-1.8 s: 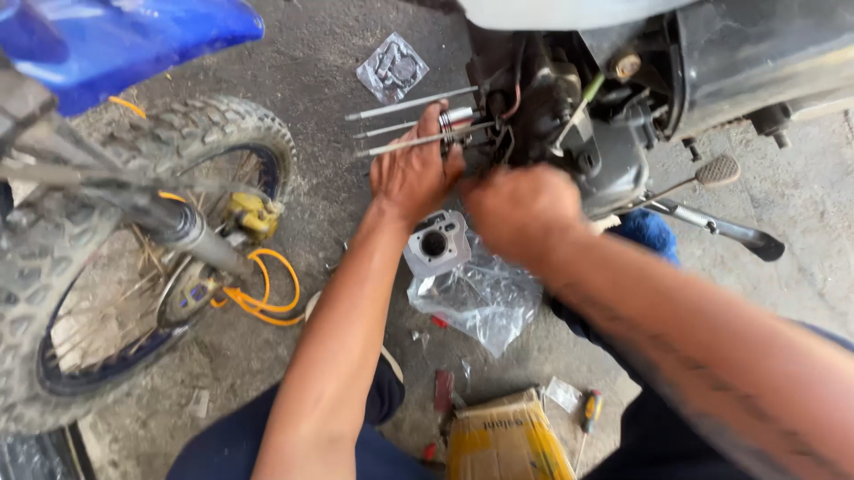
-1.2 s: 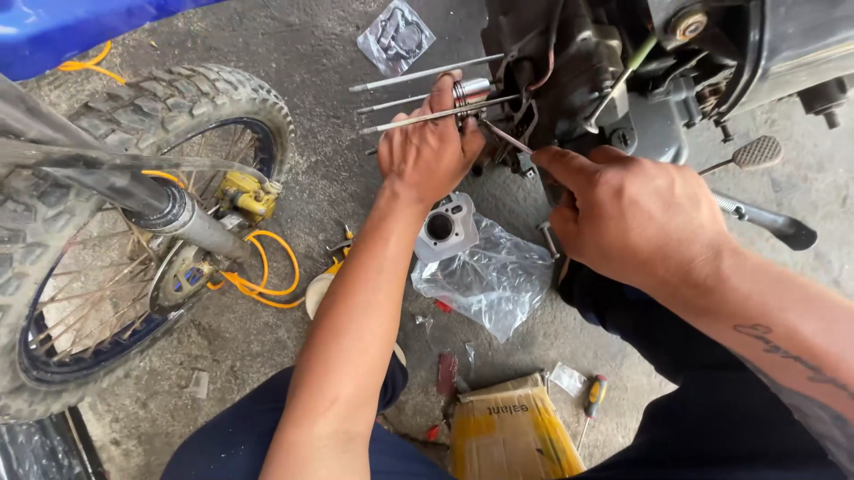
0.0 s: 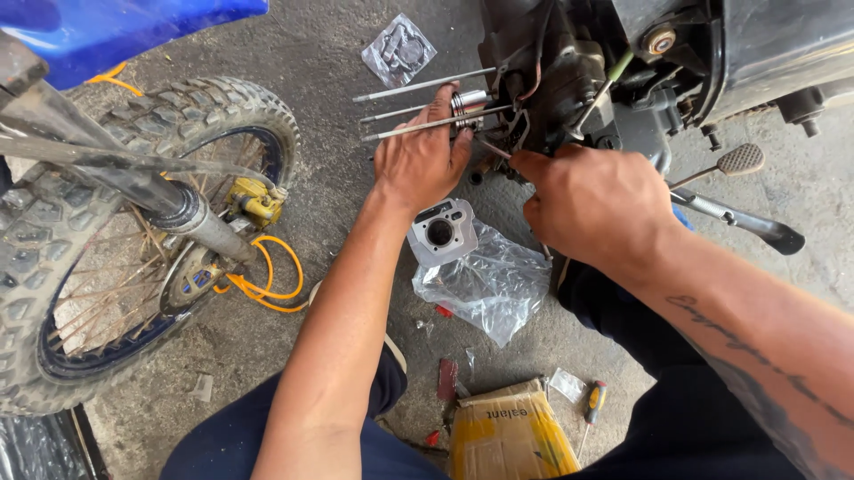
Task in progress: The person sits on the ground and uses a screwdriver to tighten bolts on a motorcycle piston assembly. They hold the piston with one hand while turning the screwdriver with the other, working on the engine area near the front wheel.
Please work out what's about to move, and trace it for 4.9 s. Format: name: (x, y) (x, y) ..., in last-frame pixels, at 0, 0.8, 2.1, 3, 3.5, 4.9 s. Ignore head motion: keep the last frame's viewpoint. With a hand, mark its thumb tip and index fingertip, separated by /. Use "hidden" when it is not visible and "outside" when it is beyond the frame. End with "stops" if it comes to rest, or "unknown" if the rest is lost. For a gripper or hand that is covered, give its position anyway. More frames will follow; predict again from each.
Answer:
left hand: (460, 129)/(444, 78) (462, 132)/(441, 79) (459, 141)/(434, 66) (470, 127)/(434, 79) (464, 133)/(433, 89) (457, 136)/(437, 96)
right hand: (544, 200)/(528, 166) (557, 191)/(541, 149) (557, 191)/(538, 152) (558, 194)/(540, 152) (547, 197)/(532, 158) (557, 194)/(538, 159)

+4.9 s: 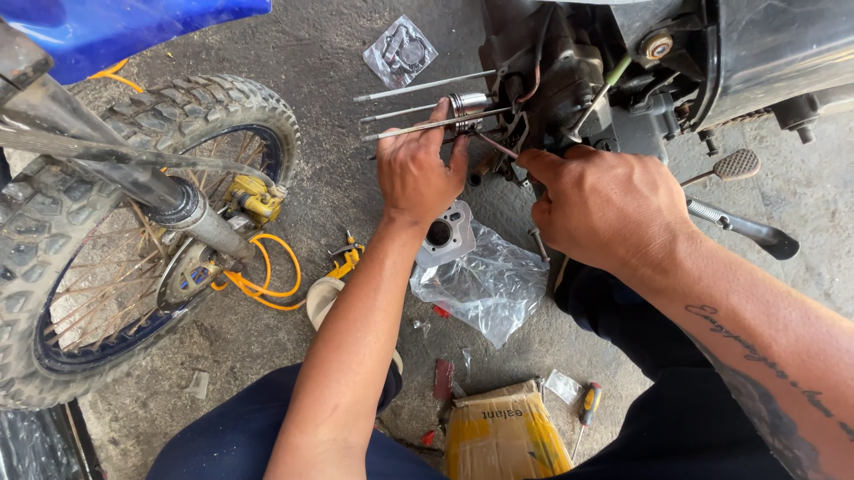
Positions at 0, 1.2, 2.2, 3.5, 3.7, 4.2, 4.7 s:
red-handled screwdriver: (511, 153) (512, 149) (507, 147) (517, 147) (517, 146) (530, 149) (531, 152)
left hand: (459, 140)/(440, 100) (460, 135)/(441, 82) (467, 134)/(435, 81) (469, 134)/(470, 125) (473, 127)/(471, 123) (460, 129)/(474, 121) (468, 129)/(466, 128)
right hand: (555, 196)/(538, 163) (550, 201)/(536, 152) (547, 193)/(530, 147) (546, 186)/(537, 164) (546, 187)/(539, 165) (566, 193)/(545, 161) (565, 197)/(547, 168)

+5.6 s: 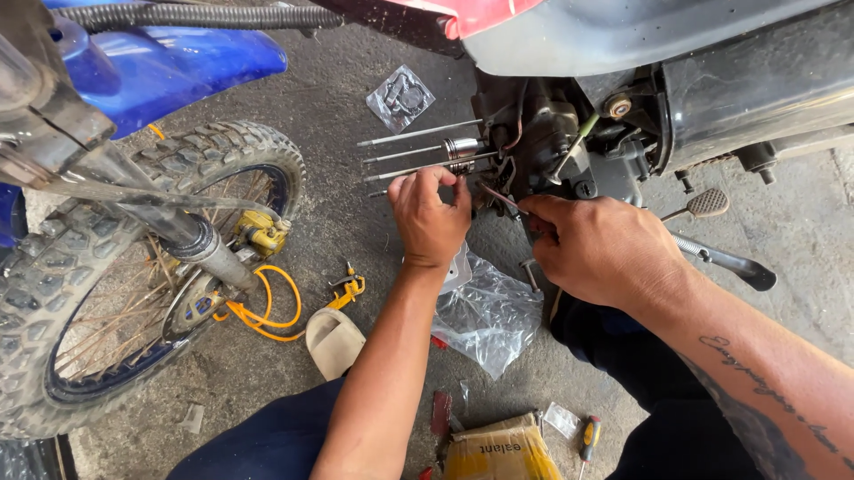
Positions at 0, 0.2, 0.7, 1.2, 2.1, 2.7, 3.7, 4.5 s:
red-handled screwdriver: (514, 205) (515, 204) (519, 206) (515, 209) (514, 206) (501, 198) (497, 196) (498, 203)
left hand: (459, 177)/(451, 184) (462, 178)/(455, 181) (458, 175)/(445, 170) (459, 174)/(445, 178) (465, 175)/(440, 161) (463, 180)/(439, 164) (453, 177)/(430, 139) (460, 180)/(449, 129)
right hand: (545, 242)/(528, 215) (545, 241)/(530, 214) (545, 243)/(530, 213) (545, 246)/(526, 216) (540, 245)/(521, 213) (522, 227)/(512, 212) (528, 237)/(511, 212) (506, 232)/(501, 212)

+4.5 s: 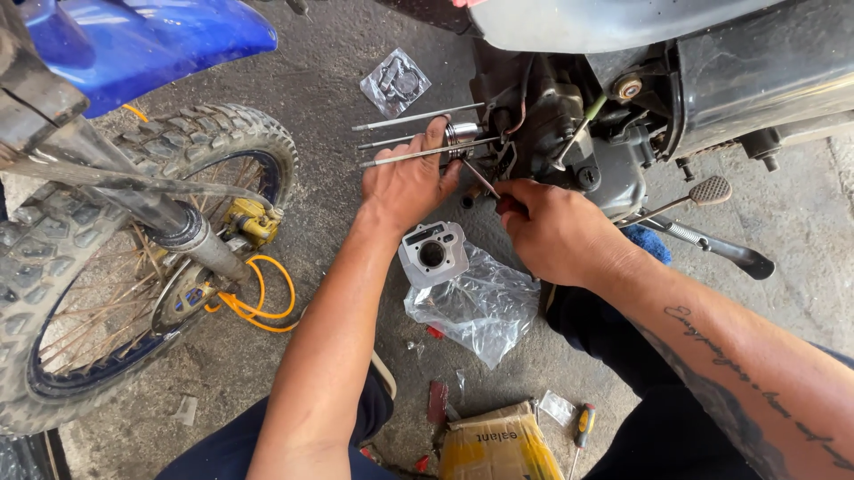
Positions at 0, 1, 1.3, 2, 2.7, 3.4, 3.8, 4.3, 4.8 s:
right hand: (502, 221)/(497, 201) (525, 231)/(506, 191) (526, 222)/(507, 188) (506, 235)/(504, 207) (521, 242)/(513, 199) (514, 231)/(502, 197) (504, 245)/(505, 204) stops

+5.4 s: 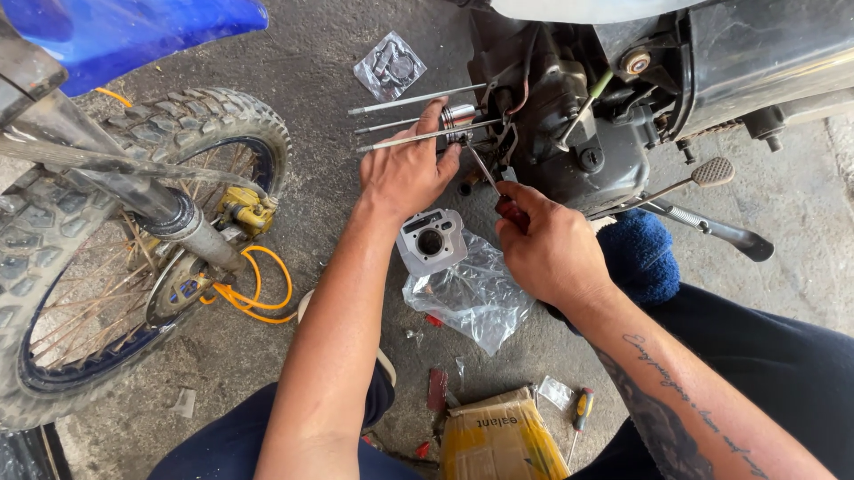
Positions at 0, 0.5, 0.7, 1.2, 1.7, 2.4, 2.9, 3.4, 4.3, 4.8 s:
red-handled screwdriver: (498, 192) (502, 185) (511, 184) (515, 208) (479, 295) (487, 302) stops
left hand: (449, 153)/(438, 101) (451, 152)/(438, 99) (451, 148)/(436, 96) (455, 146)/(436, 98) (421, 236)/(418, 192) (361, 397)/(332, 328) (358, 394)/(329, 324) (395, 310)/(378, 257) (412, 230)/(412, 223) (412, 239)/(411, 232)
right hand: (498, 226)/(498, 190) (498, 230)/(498, 193) (503, 233)/(504, 196) (506, 245)/(502, 211) (499, 312)/(499, 299) (489, 222)/(489, 223) (486, 225)/(490, 225) (451, 232)/(455, 228) (443, 212)/(443, 190) (420, 232)/(423, 225)

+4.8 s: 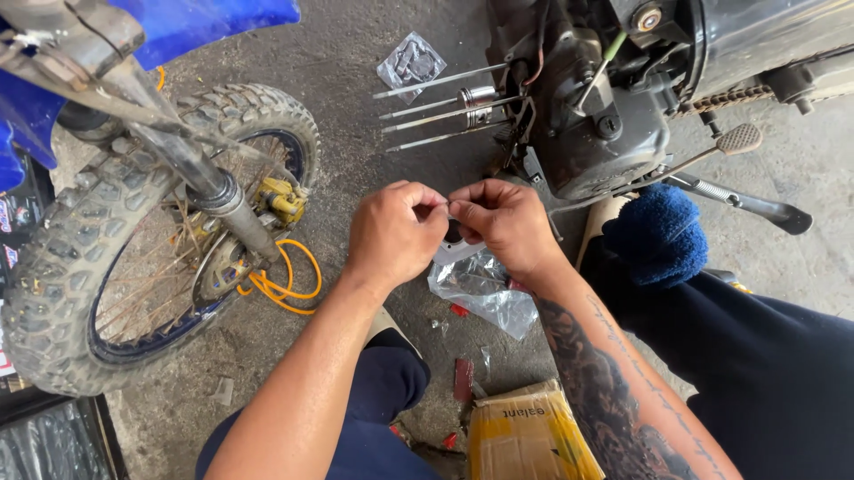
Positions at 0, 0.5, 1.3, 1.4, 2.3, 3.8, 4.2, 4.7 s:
left hand: (441, 213)/(439, 209) (449, 169)/(446, 115) (471, 144)/(466, 83) (470, 141)/(468, 83) (467, 128)/(465, 79) (471, 138)/(465, 83) (472, 134)/(466, 83) (472, 129)/(468, 78)
right hand: (449, 208)/(451, 202) (479, 138)/(478, 149) (485, 128)/(484, 146) (486, 128)/(485, 146) (483, 128)/(480, 142) (511, 126)/(485, 126) (506, 128)/(485, 126) (529, 127)/(485, 123)

